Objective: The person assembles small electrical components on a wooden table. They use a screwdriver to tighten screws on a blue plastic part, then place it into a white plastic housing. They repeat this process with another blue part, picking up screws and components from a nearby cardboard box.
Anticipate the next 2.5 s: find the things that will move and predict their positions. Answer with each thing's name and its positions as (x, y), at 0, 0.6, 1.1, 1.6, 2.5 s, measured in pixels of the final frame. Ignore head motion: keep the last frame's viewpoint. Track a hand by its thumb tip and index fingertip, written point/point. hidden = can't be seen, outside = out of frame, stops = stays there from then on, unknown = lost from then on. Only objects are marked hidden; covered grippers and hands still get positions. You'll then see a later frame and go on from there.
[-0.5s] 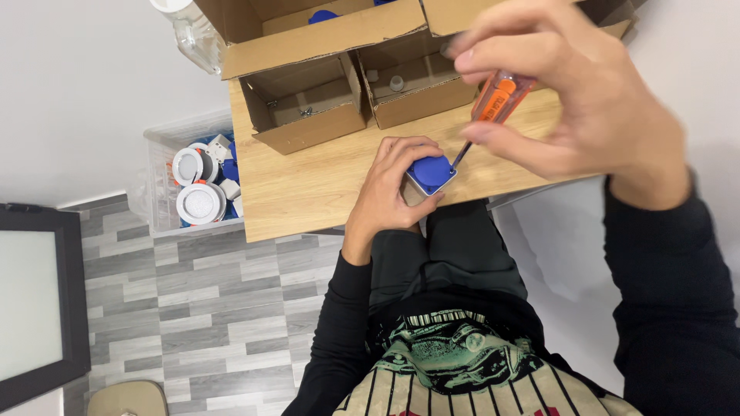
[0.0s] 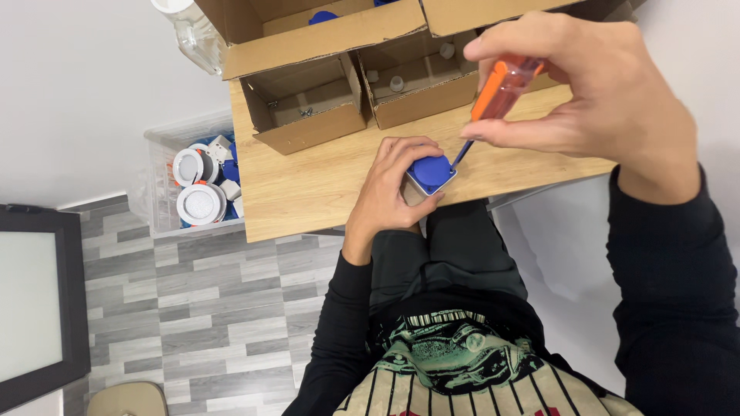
orange-handled screwdriver: (495, 102) (499, 109) (498, 97) (499, 93) (488, 28)
white housing with blue plastic cover: (430, 174) (431, 174) (431, 174) (432, 174) (407, 163)
left hand: (443, 193)/(441, 155) (443, 192)/(441, 154) (446, 194)/(442, 155) (447, 196)/(440, 156) (507, 230)/(492, 169)
right hand: (460, 136)/(476, 55) (514, 121)/(475, 57) (463, 114)/(485, 45) (475, 114)/(492, 38) (544, 5)/outside

